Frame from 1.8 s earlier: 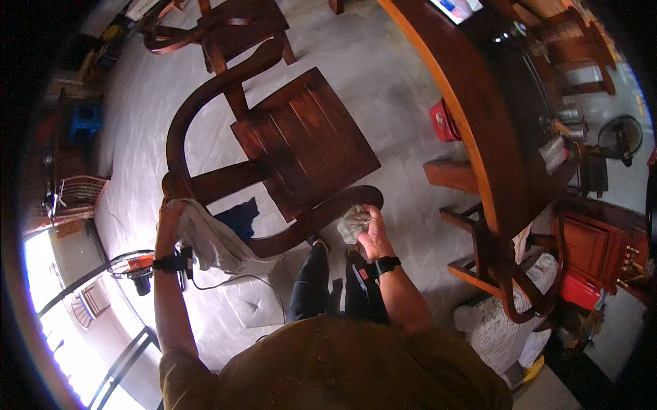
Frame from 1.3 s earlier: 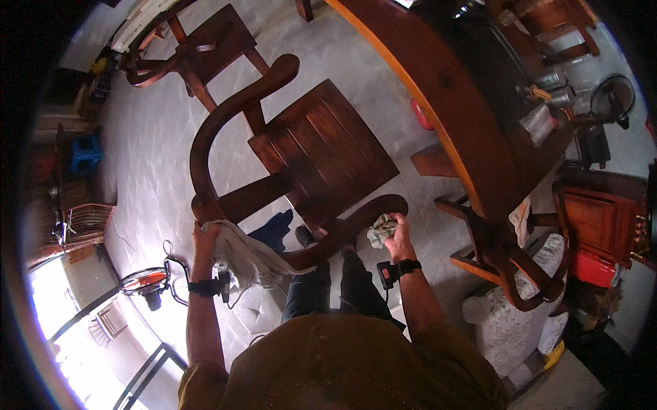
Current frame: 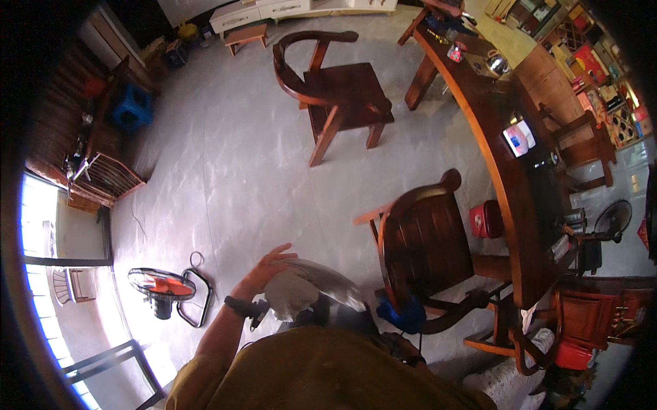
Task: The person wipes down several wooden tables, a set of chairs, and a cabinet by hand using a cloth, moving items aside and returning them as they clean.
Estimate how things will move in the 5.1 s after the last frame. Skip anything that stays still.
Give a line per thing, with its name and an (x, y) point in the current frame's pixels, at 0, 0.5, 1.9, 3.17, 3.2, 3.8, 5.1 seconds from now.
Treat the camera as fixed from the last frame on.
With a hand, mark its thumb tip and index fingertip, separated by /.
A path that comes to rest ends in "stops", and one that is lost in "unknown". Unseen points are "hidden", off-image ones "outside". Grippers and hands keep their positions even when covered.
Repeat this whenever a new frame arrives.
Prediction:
dark wooden armchair with curved back: (339, 97) (339, 97) (335, 103) (367, 120) (368, 121) (370, 131) (395, 137)
gray cloth: (303, 289) (228, 186) (279, 71) (318, 81) (317, 80) (298, 89) (231, 50)
left hand: (287, 267)/(292, 246) (212, 158)/(217, 154) (278, 49)/(278, 56) (318, 61)/(316, 67) (319, 61)/(317, 67) (314, 68)/(307, 68) (223, 47)/(224, 51)
right hand: (395, 332)/(392, 331) (356, 273)/(354, 273) (357, 104)/(358, 108) (409, 137)/(407, 141) (409, 138)/(406, 141) (411, 156)/(408, 161) (298, 47)/(302, 46)

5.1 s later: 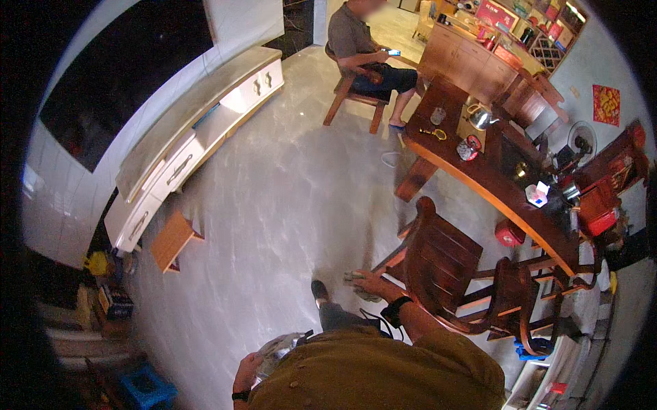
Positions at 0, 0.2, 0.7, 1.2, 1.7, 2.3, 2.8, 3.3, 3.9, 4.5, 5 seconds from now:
gray cloth: (277, 352) (250, 318) (187, 195) (220, 105) (213, 58) (268, 34) (280, 21) (322, 3) outside (367, 1) (366, 9)
green and white checked cloth: (361, 285) (339, 245) (336, 198) (345, 171) (316, 81) (310, 50) (325, 23) (361, 29) (390, 16) (409, 18) (421, 13)
left hand: (264, 358)/(267, 357) (235, 328)/(238, 328) (171, 201)/(176, 198) (210, 101)/(212, 102) (180, 59)/(186, 58) (266, 33)/(268, 35) (286, 18)/(287, 21) (324, 1)/(326, 4) outside (369, 1)/(369, 3) (365, 7)/(364, 9)
right hand: (355, 285)/(348, 275) (337, 252)/(338, 240) (336, 197)/(338, 194) (345, 164)/(348, 165) (315, 81)/(316, 81) (311, 48)/(314, 50) (327, 22)/(327, 23) (363, 26)/(367, 31) (393, 15)/(394, 16) (413, 17)/(413, 17) (426, 12)/(424, 13)

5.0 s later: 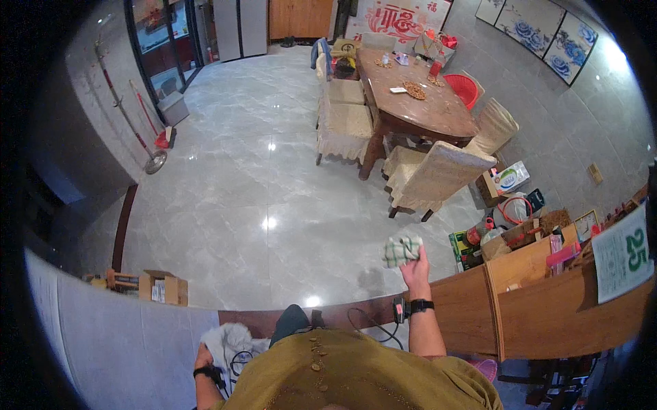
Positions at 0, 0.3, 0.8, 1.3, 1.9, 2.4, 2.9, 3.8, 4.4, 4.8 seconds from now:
gray cloth: (231, 346) (225, 313) (267, 147) (293, 124) (330, 94) (360, 91) (377, 104) (378, 99) (270, 124) (258, 107)
green and white checked cloth: (401, 251) (389, 199) (410, 147) (398, 108) (401, 110) (456, 123) (437, 111) (432, 123) (392, 112) (388, 109)
left hand: (220, 343)/(220, 339) (222, 314)/(219, 315) (262, 147)/(267, 147) (285, 114)/(287, 116) (322, 91)/(322, 92) (358, 86)/(356, 89) (378, 104)/(379, 105) (379, 101)/(381, 101) (265, 118)/(267, 122) (253, 104)/(254, 104)
right hand: (422, 248)/(412, 241) (413, 194)/(403, 189) (426, 145)/(418, 141) (412, 105)/(408, 104) (391, 113)/(394, 108) (447, 123)/(451, 121) (433, 115)/(433, 110) (422, 126)/(426, 120) (384, 118)/(385, 109) (381, 113)/(382, 106)

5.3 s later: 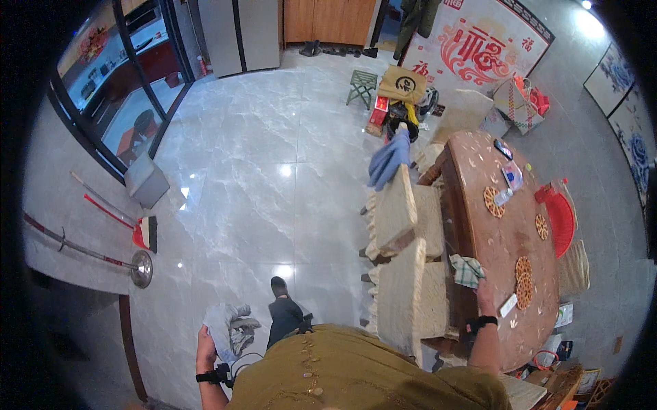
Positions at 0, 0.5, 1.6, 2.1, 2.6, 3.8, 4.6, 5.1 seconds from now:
gray cloth: (230, 330) (226, 186) (302, 79) (360, 80) (410, 76) (439, 86) (430, 85) (430, 86)
green and white checked cloth: (467, 271) (476, 318) (378, 108) (434, 120) (472, 157) (472, 156) (486, 163) (486, 163)
pink and blue tissue pack: (512, 176) (512, 176) (512, 176) (512, 176) (512, 176) (512, 176) (517, 197) (532, 219)
left hand: (215, 325)/(219, 318) (224, 177)/(230, 176) (300, 73)/(307, 69) (361, 72)/(362, 76) (412, 69)/(414, 72) (443, 81)/(443, 85) (437, 83)/(436, 87) (438, 87)/(436, 90)
right hand: (482, 282)/(480, 271) (488, 300)/(491, 295) (388, 102)/(390, 103) (443, 117)/(446, 119) (466, 149)/(474, 152) (463, 143)/(474, 148) (524, 198)/(526, 201) (498, 169)/(505, 171)

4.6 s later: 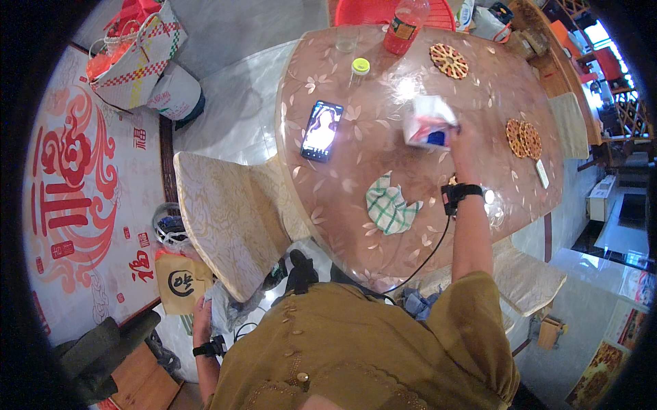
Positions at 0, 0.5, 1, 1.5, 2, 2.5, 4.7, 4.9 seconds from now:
gray cloth: (224, 311) (222, 308) (231, 316) (231, 328) (227, 325) (223, 323) (365, 220) (365, 220)
green and white checked cloth: (391, 205) (391, 205) (401, 129) (409, 114) (427, 129) (404, 156) (494, 221) (497, 221)
pink and blue tissue pack: (430, 124) (480, 119) stops
left hand: (209, 300)/(210, 293) (213, 293)/(215, 287) (215, 299)/(211, 293) (220, 308)/(218, 304) (215, 300)/(217, 296) (220, 303)/(217, 297) (453, 217)/(463, 182) (470, 214)/(476, 176)
right hand: (455, 128)/(457, 123) (419, 191)/(421, 174) (390, 142)/(393, 121) (399, 128)/(403, 109) (414, 141)/(420, 123) (386, 171)/(397, 151) (479, 225)/(491, 216) (482, 219)/(494, 211)

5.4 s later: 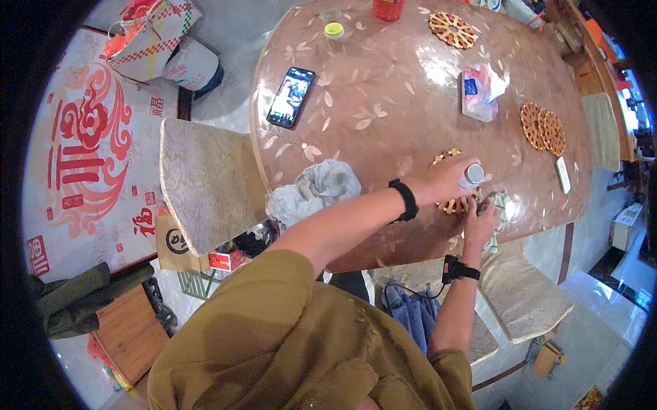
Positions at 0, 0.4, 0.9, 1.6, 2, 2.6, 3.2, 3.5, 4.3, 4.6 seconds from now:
green and white checked cloth: (495, 217) (494, 207) (494, 207) (485, 217) (500, 160) (463, 187) (511, 182) stops
small clear bottle with white cap: (470, 175) (390, 179) (321, 159) (404, 73) (404, 79) (407, 82) (407, 82) (407, 82) (407, 82) hidden
round wooden lattice trivet: (454, 183) (454, 181) (437, 109) (409, 97) stops
large bottle of red drink: (388, 8) (388, 8) (388, 8) (388, 8) (388, 8) (388, 8) outside outside (529, 66) (522, 92)
left hand: (470, 193)/(477, 167) (393, 200)/(406, 164) (326, 177)/(337, 144) (408, 90)/(408, 65) (405, 97)/(406, 65) outside outside outside (552, 66)/(544, 48) (552, 99)/(548, 78)
right hand: (472, 202)/(491, 198) (462, 194)/(484, 183) (463, 120)/(464, 117) (468, 210)/(484, 199) (479, 159)/(494, 147) (443, 190)/(455, 171) (495, 179)/(509, 168) (493, 176)/(508, 166) (490, 172)/(506, 163) (490, 172)/(505, 163)

